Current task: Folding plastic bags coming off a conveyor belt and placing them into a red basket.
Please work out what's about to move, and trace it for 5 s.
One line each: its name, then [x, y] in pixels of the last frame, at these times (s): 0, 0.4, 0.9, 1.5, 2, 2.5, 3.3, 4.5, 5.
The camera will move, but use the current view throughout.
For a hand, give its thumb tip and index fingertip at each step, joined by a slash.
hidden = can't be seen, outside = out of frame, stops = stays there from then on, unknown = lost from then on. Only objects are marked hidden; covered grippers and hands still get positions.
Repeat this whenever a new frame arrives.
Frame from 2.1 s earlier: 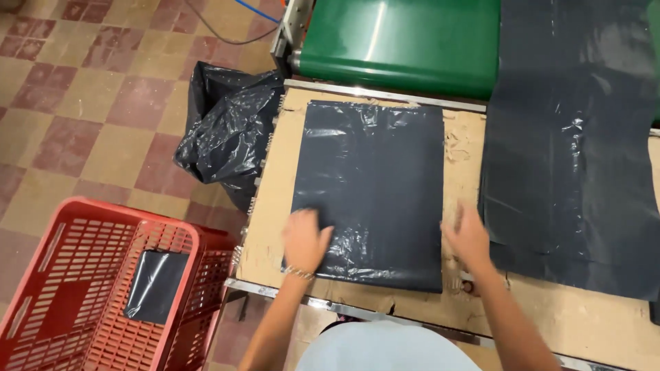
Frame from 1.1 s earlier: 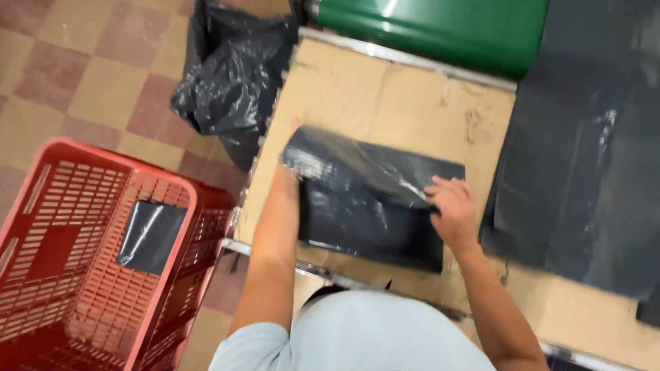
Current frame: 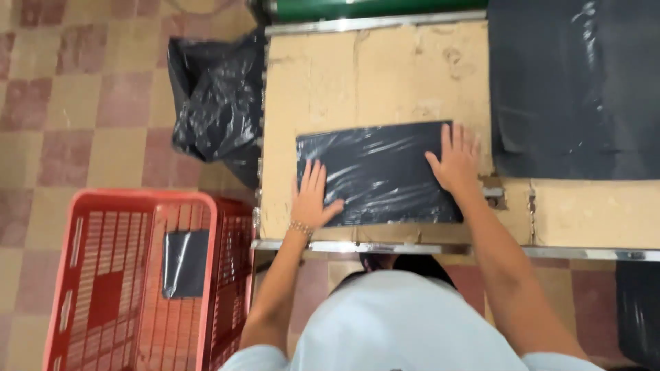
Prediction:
black plastic bag: [377, 173] [378, 183] [401, 178] [392, 180] stops
black plastic bag: [575, 88] [575, 88] [575, 88] outside outside outside outside outside outside
left hand: [346, 207]/[325, 171] [363, 251]/[351, 247] [352, 168]/[347, 168] [508, 167]/[521, 148] [557, 161]/[564, 139] [599, 149]/[598, 147] [552, 166]/[561, 162] [468, 109]/[457, 110] [479, 183]/[475, 185]
right hand: [420, 157]/[437, 130] [365, 252]/[358, 224] [429, 206]/[420, 212] [633, 131]/[642, 123] outside outside outside [628, 57]/[640, 50] [653, 178]/outside

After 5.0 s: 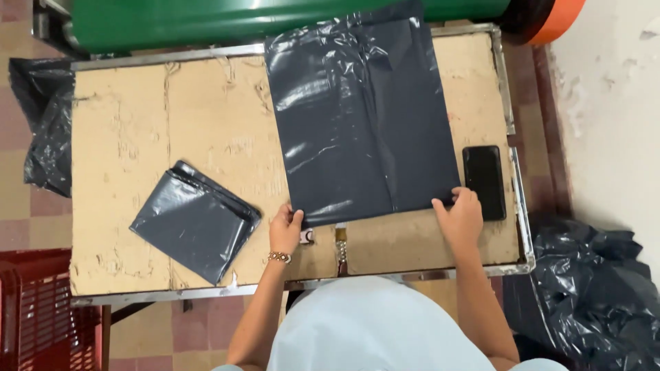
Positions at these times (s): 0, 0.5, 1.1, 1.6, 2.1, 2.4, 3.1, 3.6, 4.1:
black plastic bag: [363, 118] [352, 140] [355, 144] [357, 145] [355, 199] [358, 196] [356, 202] [391, 210] [412, 199]
left hand: [299, 212]/[298, 213] [284, 229]/[275, 221] [357, 186]/[353, 158] [359, 144]/[354, 135] [236, 137]/[266, 141] [275, 174]/[263, 160] [311, 257]/[305, 219] [374, 192]/[373, 214] [373, 176]/[361, 174]
right hand: [436, 202]/[455, 194] [434, 218]/[446, 216] [398, 83]/[425, 59] [400, 73]/[414, 62] [425, 200]/[429, 196] [442, 205]/[431, 204] [384, 192]/[395, 165] [390, 274]/[385, 267] [429, 252]/[428, 245]

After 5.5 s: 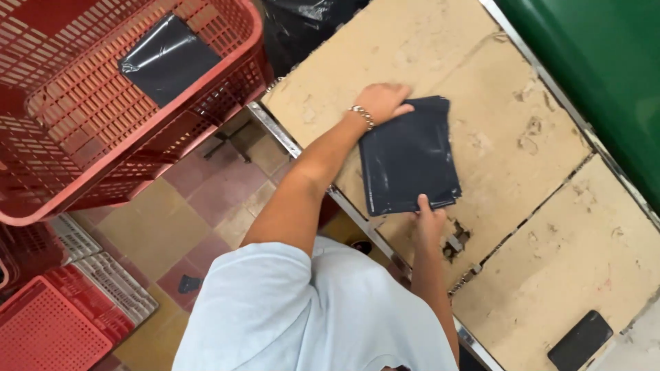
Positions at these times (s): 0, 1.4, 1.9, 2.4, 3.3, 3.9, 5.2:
black plastic bag: [408, 157] [91, 4] [175, 71] [169, 75] [150, 56] stops
black plastic bag: hidden hidden hidden hidden outside outside [410, 117]
black plastic bag: hidden hidden hidden hidden outside outside [592, 192]
left hand: [414, 107]/[403, 96] outside [137, 19]/[135, 27] [146, 27]/[129, 20] [459, 54]/[453, 60] [470, 18]/[470, 33] [323, 186]/[349, 160]
right hand: [423, 195]/[425, 206] [118, 14]/outside [186, 69]/[201, 58] [169, 49]/[182, 46] [553, 190]/[546, 184] [605, 191]/[579, 181] [425, 174]/[432, 180]

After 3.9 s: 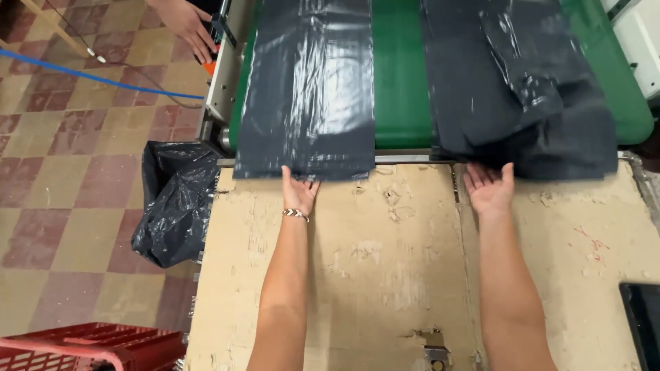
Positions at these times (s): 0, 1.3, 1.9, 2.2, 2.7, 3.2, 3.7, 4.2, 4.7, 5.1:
black plastic bag: [309, 91] [281, 302] [271, 329] [269, 338] [255, 352] outside [314, 234] [312, 225] [298, 257] [296, 290]
black plastic bag: [519, 91] [516, 167] stops
left hand: [284, 166]/[300, 165] outside/[290, 354] [297, 370]/[298, 357] outside outside/[245, 369] outside [258, 195]/[253, 199] [291, 213]/[282, 201] [246, 200]/[285, 210] [250, 239]/[252, 236]
right hand: [508, 161]/[487, 165] [364, 293]/[376, 290] [360, 353]/[384, 324] [364, 353]/[388, 325] [347, 368]/[341, 343] outside [378, 164]/[382, 166] [360, 161]/[373, 144] [368, 226]/[368, 219] [391, 299]/[382, 302]

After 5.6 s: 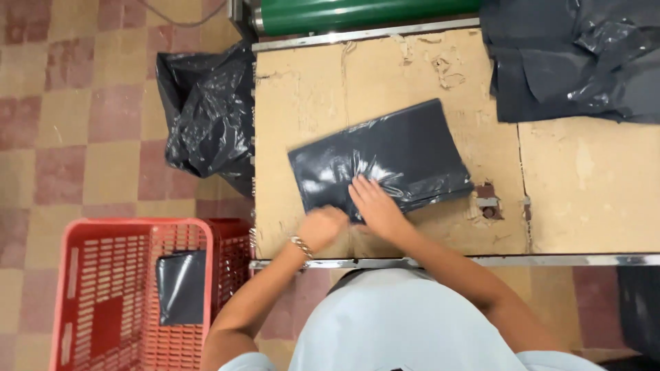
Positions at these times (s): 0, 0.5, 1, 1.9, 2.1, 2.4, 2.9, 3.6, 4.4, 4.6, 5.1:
black plastic bag: [379, 165] [400, 177] [386, 175] stops
black plastic bag: [572, 60] [572, 60] [572, 60] [572, 12] [572, 20] [557, 43] [562, 55] [531, 106] [525, 112] [528, 107] [577, 112]
left hand: [349, 229]/[342, 226] [348, 159]/[350, 167] [412, 115]/[393, 111] [540, 44]/[513, 34] [553, 45]/[526, 47] [507, 39]/[481, 56] [512, 69]/[500, 71] [560, 156]/[558, 138] [576, 217]/[587, 185] [537, 226]/[543, 173] [497, 214]/[504, 212]
right hand: [362, 220]/[351, 189] [413, 205]/[412, 211] [586, 135]/[592, 129] outside outside outside outside [635, 158]/outside [627, 159]/[626, 160] [630, 158]/[647, 141] outside

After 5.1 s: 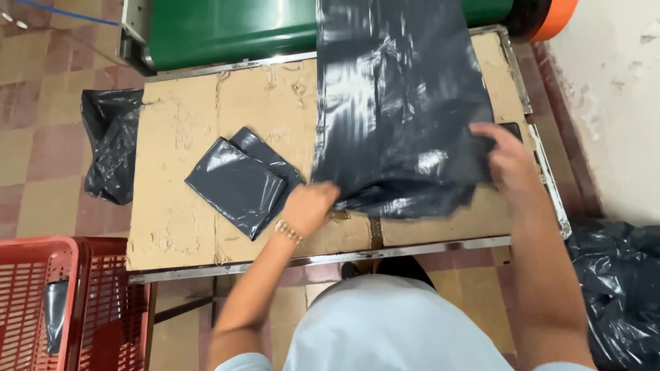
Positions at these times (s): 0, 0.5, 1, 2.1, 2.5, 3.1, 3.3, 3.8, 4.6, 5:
black plastic bag: [397, 113] [386, 124] [372, 93] [387, 127] [398, 129] [395, 173] [394, 167] [408, 174] [447, 185] [416, 189]
left hand: [325, 205]/[328, 202] [305, 137]/[312, 123] [320, 135]/[309, 144] [406, 133]/[401, 113] [402, 116]/[400, 111] [332, 139]/[326, 144] [332, 151]/[316, 138] [398, 232]/[392, 226] [416, 156]/[416, 148] [306, 159]/[310, 144]
right hand: [489, 152]/[471, 131] [520, 167]/[518, 166] [431, 60]/[443, 59] [425, 72]/[441, 63] [427, 63]/[438, 53] [470, 178]/[457, 183] [481, 198]/[464, 188] [391, 236]/[386, 212] [467, 213]/[473, 203] [437, 181]/[454, 183]

